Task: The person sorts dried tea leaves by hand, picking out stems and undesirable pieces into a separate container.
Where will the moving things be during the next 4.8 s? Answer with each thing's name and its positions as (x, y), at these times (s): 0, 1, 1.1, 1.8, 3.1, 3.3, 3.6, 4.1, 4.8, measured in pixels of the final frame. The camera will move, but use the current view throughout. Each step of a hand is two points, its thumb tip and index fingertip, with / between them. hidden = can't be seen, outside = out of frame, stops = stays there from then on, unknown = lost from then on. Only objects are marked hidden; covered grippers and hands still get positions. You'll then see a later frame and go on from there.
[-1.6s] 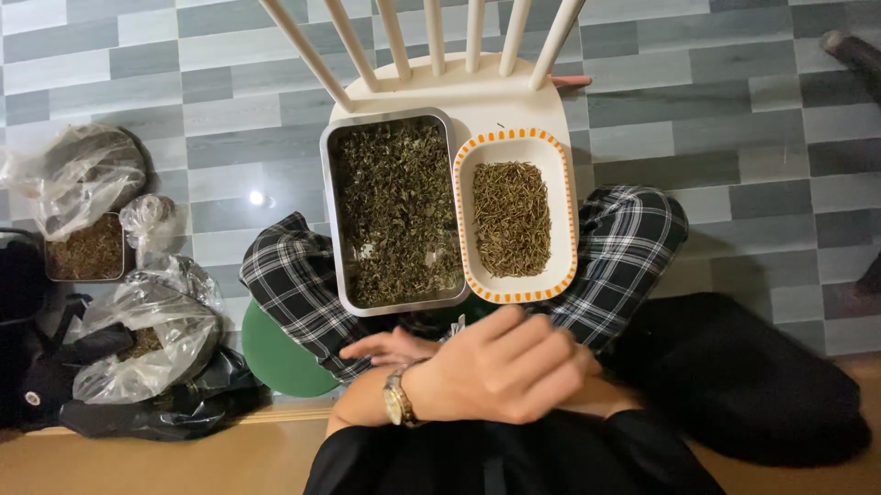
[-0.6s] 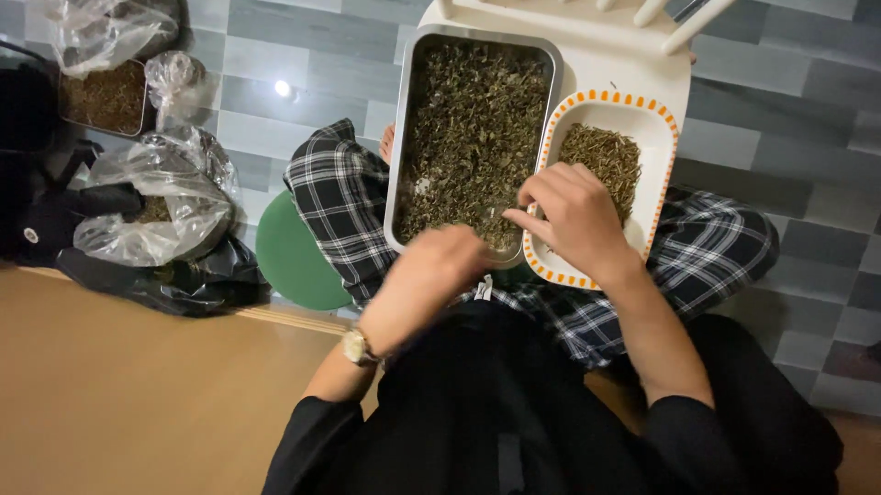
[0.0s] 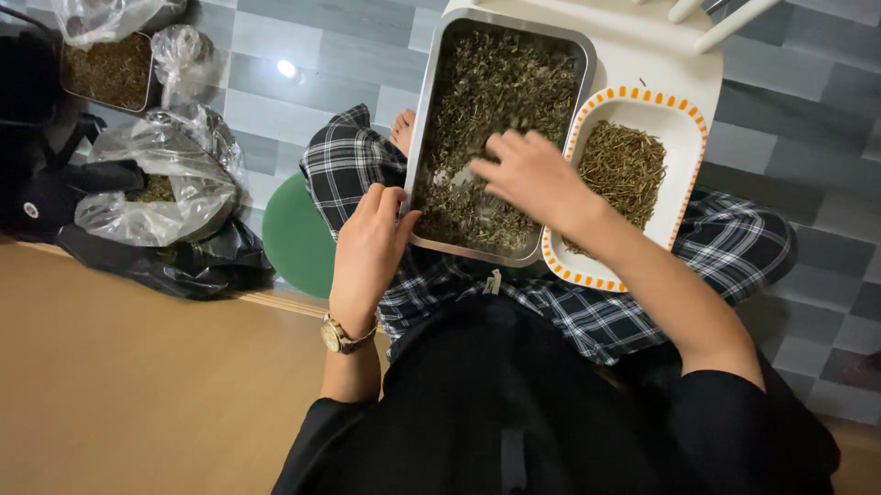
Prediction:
small dried tea stem: hidden hidden hidden hidden hidden hidden hidden (510, 217) (597, 223)
left hand: (417, 214)/(403, 201) (416, 205)/(407, 192) (418, 204)/(410, 194) (460, 218)/(447, 204) (471, 200)/(470, 200) (476, 205)/(470, 204) (477, 205)/(471, 205) (509, 231)/(507, 221) (561, 251)/(579, 234)
right hand: (487, 196)/(475, 164) (509, 169)/(521, 156) (504, 177)/(516, 164) (504, 181)/(502, 176) (506, 192)/(502, 186) (500, 201)/(504, 194) (502, 213)/(513, 206) (511, 224)/(519, 219) (595, 230)/(600, 224)

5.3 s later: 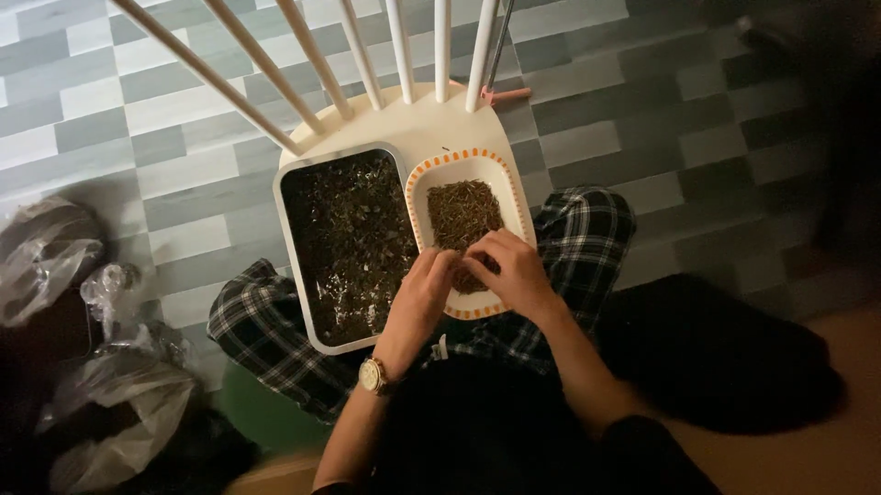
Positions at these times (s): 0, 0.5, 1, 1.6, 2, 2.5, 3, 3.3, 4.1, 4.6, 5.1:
left hand: (453, 277)/(456, 259) (453, 280)/(460, 255) (379, 250)/(364, 210) (346, 249)/(359, 215) (350, 210)/(342, 194) (356, 257)/(333, 233) (347, 229)/(341, 220) (356, 229)/(355, 217) (353, 214)/(346, 212) (347, 215)/(342, 213) (357, 221)/(350, 213)
right hand: (466, 262)/(474, 253) (468, 266)/(471, 260) (474, 260)/(475, 257) (468, 259)/(471, 254) (466, 262)/(469, 257) (466, 260)/(469, 253) (462, 263)/(464, 257) (464, 264)/(465, 258) (445, 267)/(447, 260) (379, 228)/(383, 218) (361, 217)/(365, 211)

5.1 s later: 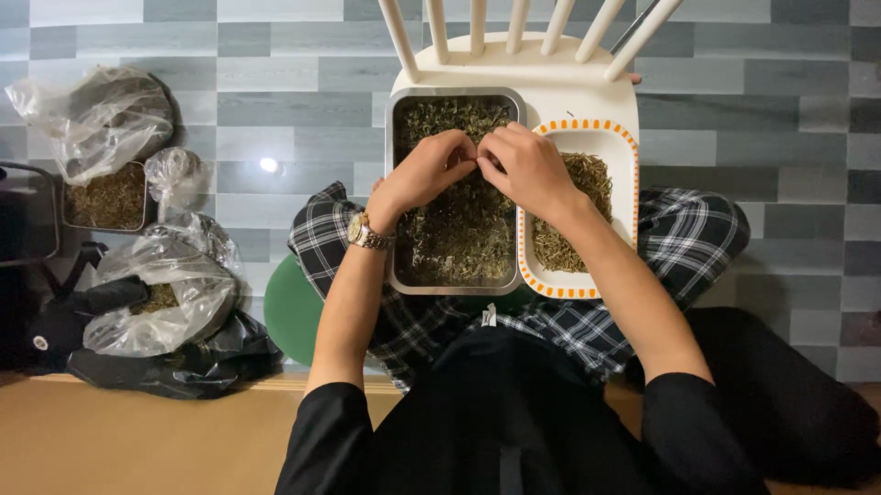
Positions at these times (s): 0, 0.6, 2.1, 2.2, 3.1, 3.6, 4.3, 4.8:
small dried tea stem: hidden hidden hidden hidden hidden (465, 158) (469, 163) (547, 178)
left hand: (473, 166)/(468, 155) (474, 167)/(467, 156) (461, 169)/(460, 155) (461, 165)/(458, 157) (458, 158)/(454, 152) (459, 165)/(454, 156) (461, 166)/(456, 158) (453, 140)/(444, 136)
right hand: (481, 162)/(488, 157) (484, 161)/(492, 159) (586, 214)/(592, 214) (583, 214)/(591, 212) (505, 177)/(514, 165) (482, 164)/(486, 157) (477, 167)/(483, 157) (550, 180)/(552, 174)

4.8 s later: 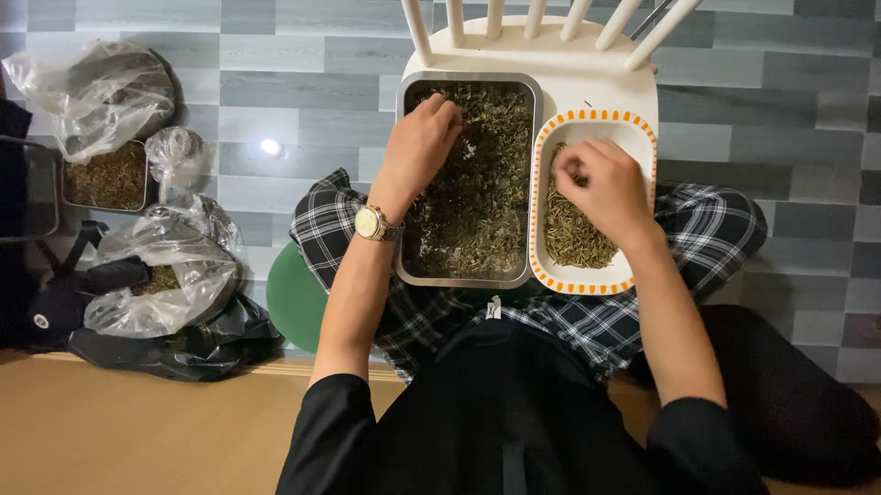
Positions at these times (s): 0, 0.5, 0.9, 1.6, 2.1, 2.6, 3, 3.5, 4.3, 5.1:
left hand: (460, 129)/(451, 124) (479, 162)/(483, 123) (475, 139)/(479, 132) (485, 167)/(476, 138) (478, 150)/(474, 139) (499, 171)/(490, 152) (495, 157)/(487, 148) (490, 147)/(483, 141) (466, 115)/(462, 112) (481, 123)/(475, 116)
right hand: (559, 173)/(561, 167) (594, 229)/(601, 223) (563, 210)/(569, 198) (511, 163)/(514, 152) (508, 162)/(510, 153) (507, 164)/(514, 153) (500, 160)/(511, 150) (507, 162)/(507, 153) (463, 199)/(462, 181) (468, 194)/(448, 170)

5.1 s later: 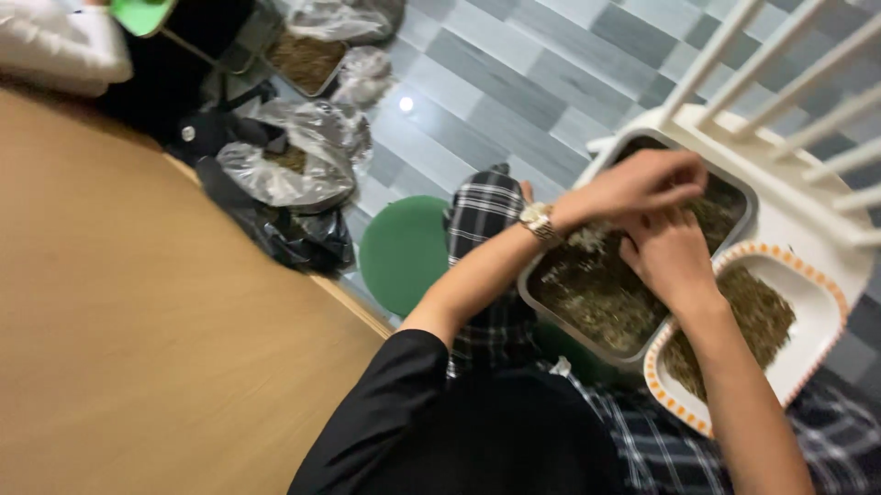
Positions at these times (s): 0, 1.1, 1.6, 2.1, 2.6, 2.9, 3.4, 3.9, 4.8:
left hand: (697, 193)/(693, 183) (700, 189)/(698, 179) (667, 194)/(688, 165) (648, 185)/(661, 174) (656, 179)/(648, 173) (643, 187)/(648, 170) (653, 192)/(654, 171) (681, 200)/(669, 191) (678, 201)/(685, 190)
right hand: (626, 245)/(623, 214) (634, 238)/(629, 214) (689, 219)/(703, 213) (684, 201)/(699, 195) (688, 198)/(696, 195) (676, 190)/(676, 179) (675, 197)/(678, 181) (687, 209)/(693, 203) (723, 333)/(734, 343)

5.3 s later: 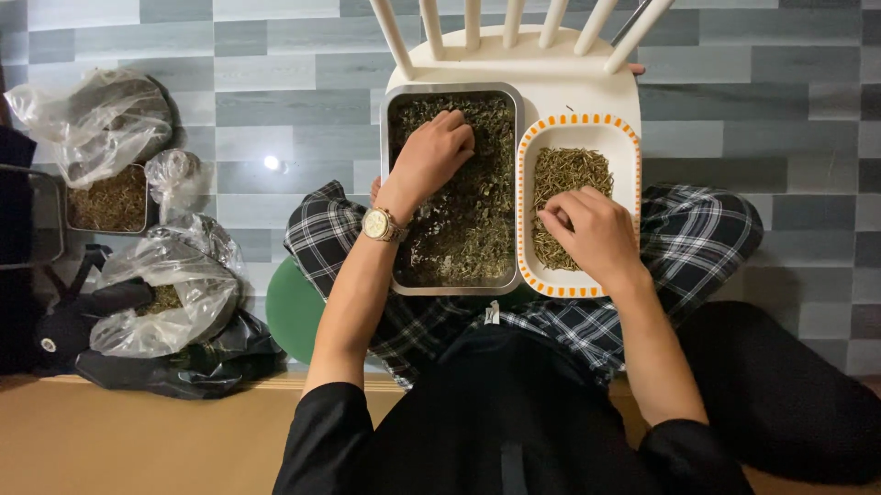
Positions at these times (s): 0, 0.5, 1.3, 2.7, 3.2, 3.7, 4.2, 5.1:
small dried tea stem: hidden hidden hidden (459, 154) (471, 161) (478, 172) (551, 188) hidden
left hand: (469, 152)/(464, 147) (465, 157)/(456, 146) (463, 147)/(452, 147) (455, 158)/(450, 149) (465, 164)/(466, 155) (479, 168)/(473, 168) (546, 196)/(533, 194) (541, 188)/(536, 180)
right hand: (544, 217)/(553, 215) (485, 166)/(477, 160) (484, 165)/(491, 155) (483, 177)/(490, 175) (531, 169)/(538, 171) (581, 188)/(586, 190) (586, 189)/(591, 191) (592, 199)/(600, 197)

